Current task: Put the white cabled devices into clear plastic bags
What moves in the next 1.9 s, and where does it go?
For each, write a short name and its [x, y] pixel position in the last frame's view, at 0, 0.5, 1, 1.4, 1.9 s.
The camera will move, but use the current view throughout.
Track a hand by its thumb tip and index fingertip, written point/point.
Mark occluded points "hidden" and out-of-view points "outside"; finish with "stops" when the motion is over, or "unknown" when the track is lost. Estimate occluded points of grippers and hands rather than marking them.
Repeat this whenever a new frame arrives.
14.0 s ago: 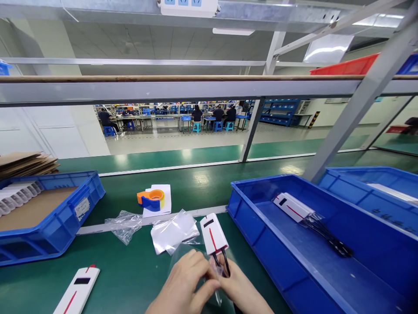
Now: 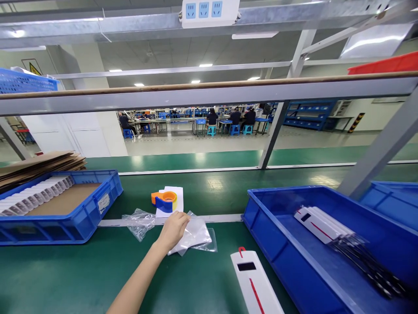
white device with red stripe and black cable: hidden [222, 220] [221, 227] [217, 231] [222, 225]
clear plastic bag: [189, 234] [192, 272] [200, 265] [207, 262] [209, 264]
left hand: [188, 220]/[193, 222] [198, 252]/[194, 257] [200, 246]/[196, 249] [206, 254]/[204, 261] [204, 251]/[208, 241]

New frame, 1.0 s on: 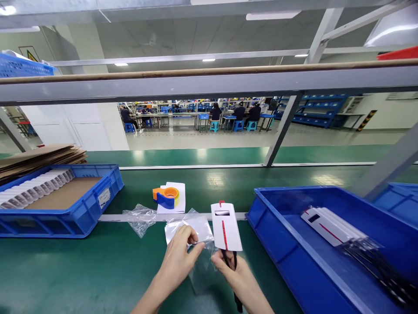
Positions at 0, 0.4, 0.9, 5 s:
clear plastic bag: [202, 265] [211, 262] [213, 265] [214, 304]
left hand: [204, 245]/[199, 249] [209, 254]/[207, 262] [208, 252]/[212, 241] [209, 270]/[208, 285]

